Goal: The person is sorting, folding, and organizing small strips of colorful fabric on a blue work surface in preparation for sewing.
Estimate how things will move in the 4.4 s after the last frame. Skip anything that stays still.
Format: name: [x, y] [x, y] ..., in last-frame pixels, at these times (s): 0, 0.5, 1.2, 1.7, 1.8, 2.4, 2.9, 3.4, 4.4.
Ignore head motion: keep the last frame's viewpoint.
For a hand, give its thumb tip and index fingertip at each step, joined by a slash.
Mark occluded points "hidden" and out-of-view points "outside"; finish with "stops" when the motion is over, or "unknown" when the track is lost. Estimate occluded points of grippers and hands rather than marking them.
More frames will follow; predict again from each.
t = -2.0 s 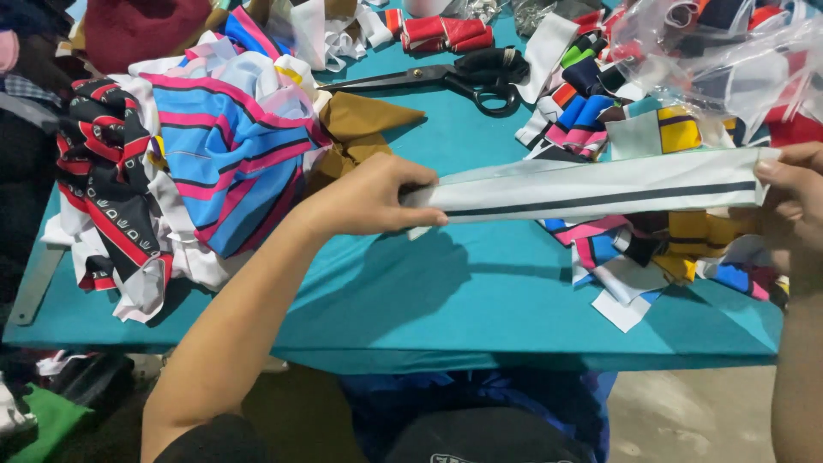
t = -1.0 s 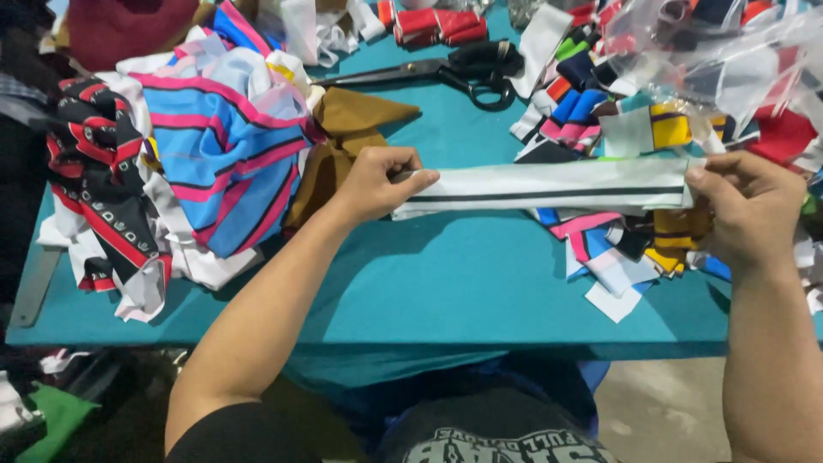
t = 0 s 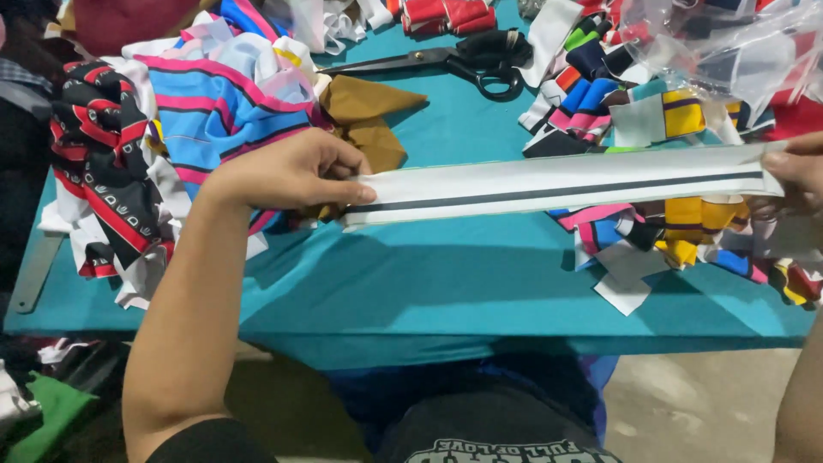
white fabric strip with black stripe: [561, 184] [551, 185] [577, 188] [582, 188] [581, 185] [507, 198] [464, 205] [499, 200] [485, 209]
left hand: [374, 198]/[368, 206] [400, 199]/[401, 186] [412, 203]/[441, 167] [471, 225]/[487, 181] [462, 204]/[474, 176] [455, 182]/[457, 181] [461, 182]/[467, 172] [454, 194]/[464, 185] [446, 179]/[453, 175]
right hand: [758, 157]/[768, 150] [710, 170]/[714, 159] [746, 153]/[750, 146] [740, 146]/[744, 146] [723, 145]/[726, 143] [531, 164]/[526, 164] [464, 185]/[450, 193] [542, 180]/[545, 155] [461, 184]/[455, 188]

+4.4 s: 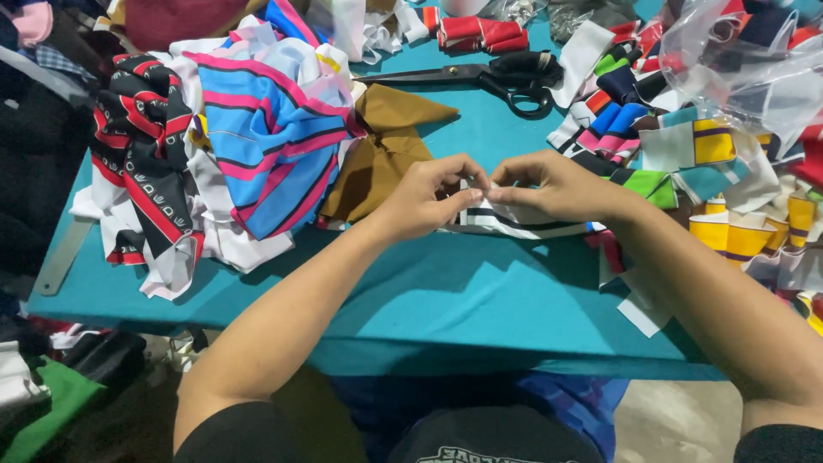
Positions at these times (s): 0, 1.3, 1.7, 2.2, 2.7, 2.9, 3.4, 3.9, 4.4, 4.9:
white fabric strip with black stripe: [514, 223] [525, 172] [532, 167] [541, 161] [550, 164] [550, 161] [545, 176] [546, 168] [547, 165] [541, 192]
left hand: [477, 191]/[485, 187] [389, 120]/[399, 140] [377, 112]/[385, 131] [402, 119]/[410, 117] [420, 132]/[418, 133] [420, 129]/[417, 132] [426, 131]/[415, 135] [423, 129]/[417, 133] [426, 146]/[423, 140] [419, 169]/[418, 162]
right hand: [492, 197]/[485, 200] [628, 199]/[618, 203] [652, 195]/[641, 187] [654, 191]/[658, 180] [682, 188]/[679, 182] [687, 186]/[680, 184] [679, 186]/[672, 181] [681, 187]/[676, 176] [683, 188]/[675, 177] [675, 199]/[670, 191]

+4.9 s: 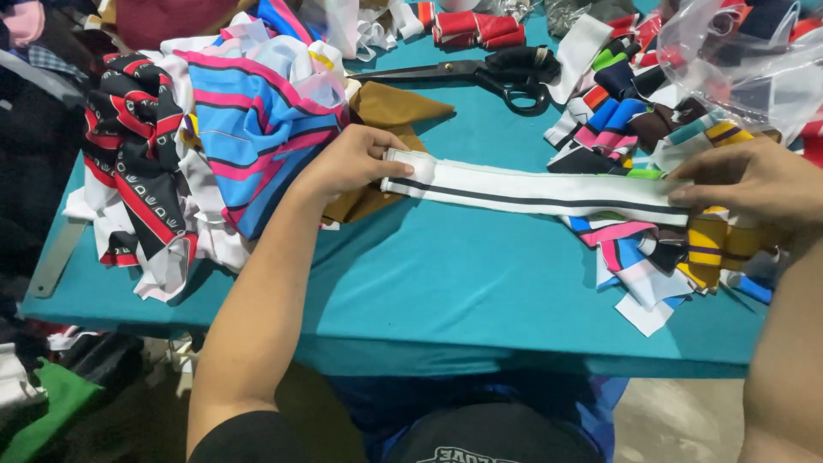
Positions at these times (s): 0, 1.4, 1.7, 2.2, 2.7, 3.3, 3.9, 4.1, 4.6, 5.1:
white fabric strip with black stripe: [535, 192] [559, 200] [549, 202] [488, 204] [460, 209] [442, 222] [458, 207] [459, 207] [458, 208] [495, 209]
left hand: [412, 170]/[411, 162] [431, 160]/[404, 159] [463, 211]/[457, 205] [418, 143]/[408, 158] [405, 187]/[411, 181] [397, 187]/[406, 176] [407, 204]/[399, 196] [405, 201]/[404, 195] [405, 202]/[408, 196] [445, 213]/[439, 207]
right hand: [671, 198]/[667, 189] [702, 170]/[706, 161] [669, 169]/[670, 151] [524, 166]/[517, 150] [453, 182]/[443, 171] [407, 197]/[400, 186] [531, 196]/[522, 165] [527, 194]/[531, 190] [515, 189]/[520, 191] [549, 184]/[547, 179]

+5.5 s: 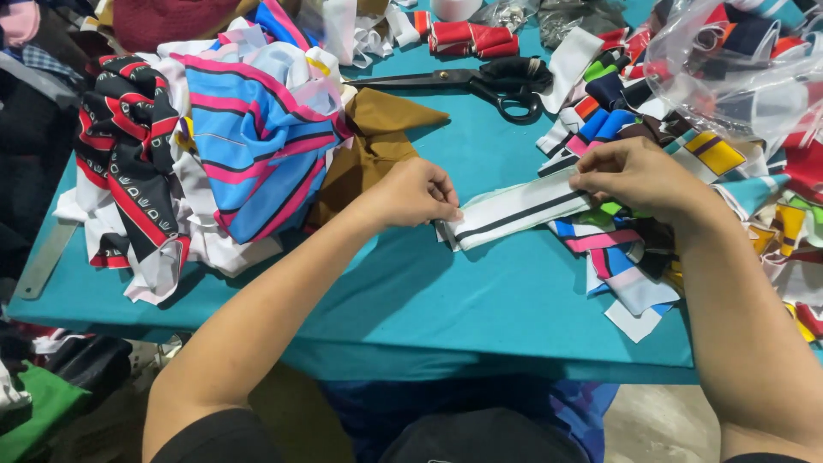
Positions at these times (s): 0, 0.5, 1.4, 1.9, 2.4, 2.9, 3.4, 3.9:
white fabric strip with black stripe: [517, 210] [518, 198] [535, 183] [504, 199] [511, 198] [510, 198] [516, 193] [519, 192]
left hand: [463, 220]/[453, 213] [470, 217]/[471, 186] [522, 192]/[481, 193] [461, 213]/[459, 208] [462, 223]/[444, 226] [460, 221]/[433, 228] [457, 216]/[472, 218] [461, 219]/[469, 221]
right hand: [571, 182]/[575, 192] [566, 174]/[565, 173] [581, 145]/[578, 139] [555, 159]/[555, 152] [572, 153]/[569, 145] [570, 157]/[564, 150] [571, 152]/[565, 145] [571, 160]/[565, 153]

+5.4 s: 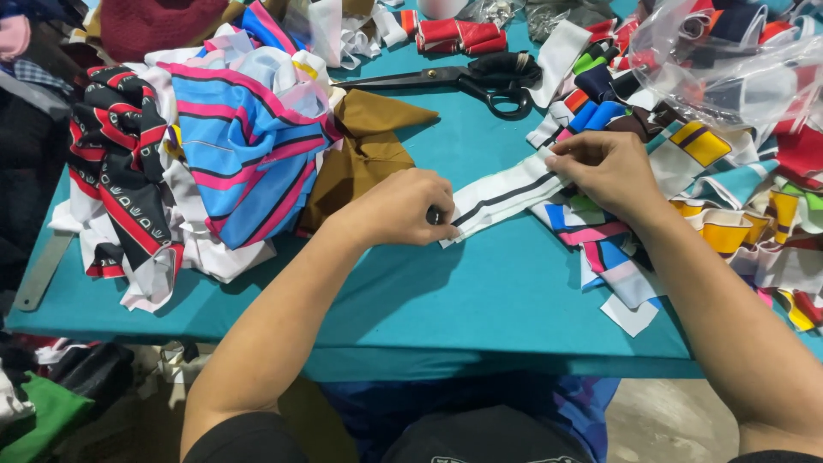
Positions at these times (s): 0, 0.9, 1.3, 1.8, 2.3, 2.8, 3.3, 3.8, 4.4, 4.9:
white fabric strip with black stripe: [504, 194] [535, 175] [510, 184] [508, 197] [461, 227] [451, 233] [463, 216] [468, 227] [470, 223] [481, 209]
left hand: [457, 230]/[436, 232] [544, 233]/[561, 193] [531, 272]/[546, 201] [489, 197]/[486, 195] [442, 177]/[434, 193] [444, 185]/[436, 197] [442, 191]/[441, 199] [467, 208]/[459, 196] [474, 254]/[470, 206] [459, 235]/[467, 200]
right hand: [552, 159]/[551, 150] [557, 148]/[554, 145] [556, 151]/[550, 146] [550, 151]/[549, 146] [473, 199]/[471, 195] [459, 216]/[459, 216] [433, 233]/[436, 234] [522, 215]/[508, 188] [490, 207]/[492, 200] [510, 193]/[504, 182]

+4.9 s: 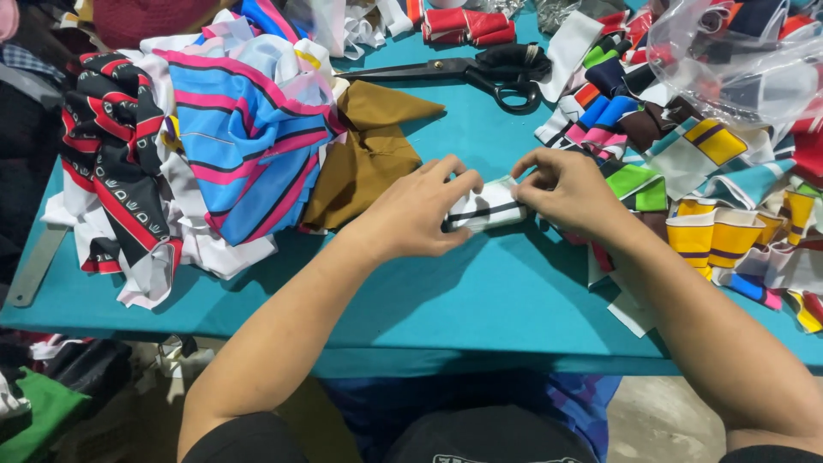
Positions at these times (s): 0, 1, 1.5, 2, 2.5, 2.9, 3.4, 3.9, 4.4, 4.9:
white fabric strip with black stripe: [487, 206] [493, 205] [512, 198] [490, 207] [481, 205] [493, 196] [496, 176] [509, 203] [492, 197] [486, 197]
left hand: [464, 232]/[473, 197] [472, 241]/[459, 221] [494, 203]/[511, 200] [474, 194]/[497, 143] [479, 179]/[494, 166] [487, 181]/[486, 179] [480, 178]/[488, 174] [501, 202]/[510, 201] [505, 203]/[498, 205] [495, 195]/[491, 203]
right hand: [517, 189]/[511, 179] [513, 182]/[513, 179] [523, 184]/[525, 174] [502, 198]/[504, 190] [480, 212]/[479, 214] [497, 185]/[501, 173] [510, 167]/[503, 162] [515, 171]/[503, 134] [481, 207]/[477, 142] [487, 214]/[481, 160]

